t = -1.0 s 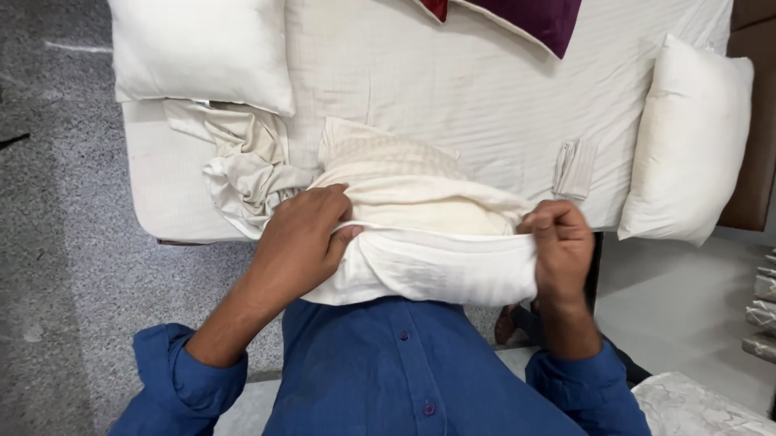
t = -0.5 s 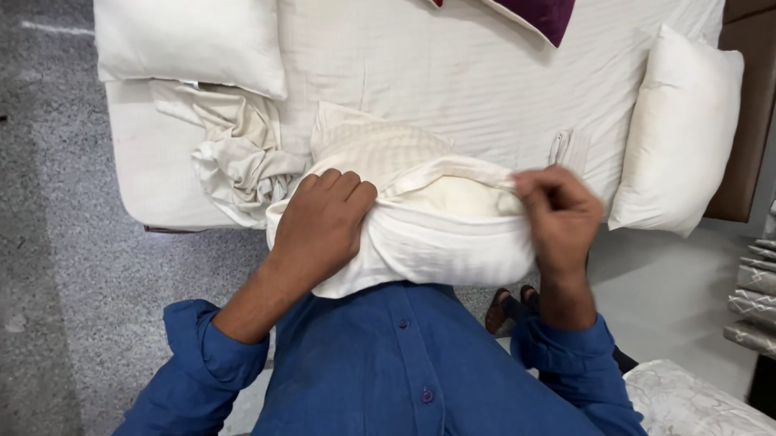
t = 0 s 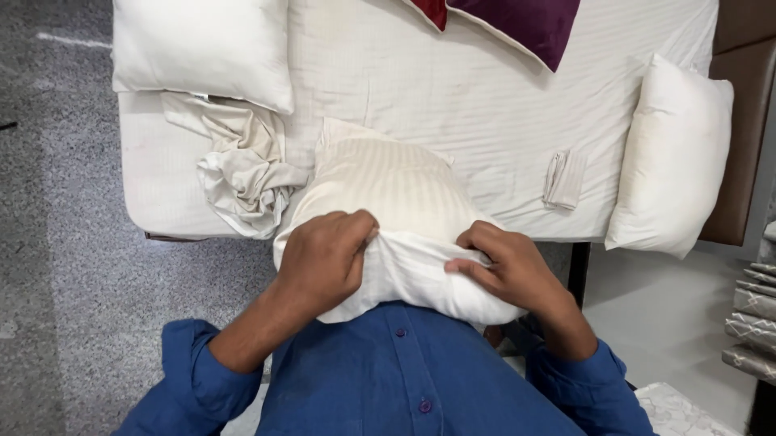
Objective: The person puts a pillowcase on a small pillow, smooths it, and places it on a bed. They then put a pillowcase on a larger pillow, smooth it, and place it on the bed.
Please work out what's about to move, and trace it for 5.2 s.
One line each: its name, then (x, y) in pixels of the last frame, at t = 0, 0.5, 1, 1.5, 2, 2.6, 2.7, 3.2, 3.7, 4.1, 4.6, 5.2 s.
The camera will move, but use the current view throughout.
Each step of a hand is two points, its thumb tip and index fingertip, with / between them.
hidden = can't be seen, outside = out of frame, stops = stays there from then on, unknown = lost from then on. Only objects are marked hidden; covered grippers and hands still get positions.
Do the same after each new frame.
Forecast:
small pillow in white striped pillowcase: (394, 224) (426, 205) (408, 156) (411, 150) (424, 162) (427, 98) (420, 114) (417, 99) (391, 105) (361, 134) stops
left hand: (363, 233)/(368, 230) (516, 317)/(502, 311) (400, 202)/(404, 166) (388, 191)/(379, 162) (358, 101)/(331, 109) (324, 170)/(322, 152) (332, 177)/(328, 164) (359, 164)/(324, 138) (263, 131)/(237, 130) (385, 223)/(372, 233) (393, 230)/(386, 231) (380, 205)/(357, 208)
right hand: (450, 270)/(461, 247) (608, 184)/(600, 210) (483, 187)/(488, 187) (464, 172)/(485, 153) (519, 138)/(509, 160) (540, 143)/(530, 144) (517, 149)/(514, 148) (465, 149)/(491, 125) (490, 177)/(482, 184) (481, 177)/(475, 191) (498, 175)/(503, 177) (447, 171)/(452, 157)

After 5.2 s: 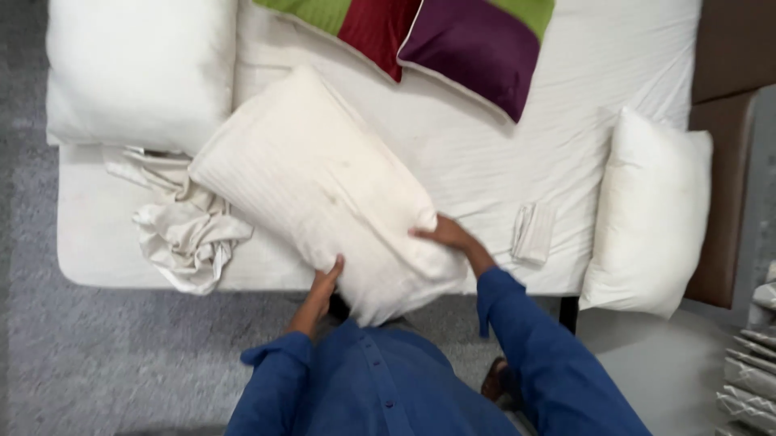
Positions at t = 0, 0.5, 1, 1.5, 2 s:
small pillow in white striped pillowcase: (330, 194) (379, 226) (431, 244) (446, 247) (525, 229)
left hand: (345, 260)/(327, 257) (349, 263)/(344, 253) (389, 279)/(374, 248) (417, 312)/(401, 292) (459, 269)/(443, 236)
right hand: (410, 234)/(423, 215) (432, 291)/(449, 268) (490, 297)/(494, 285) (506, 298)/(510, 271) (599, 276)/(607, 250)

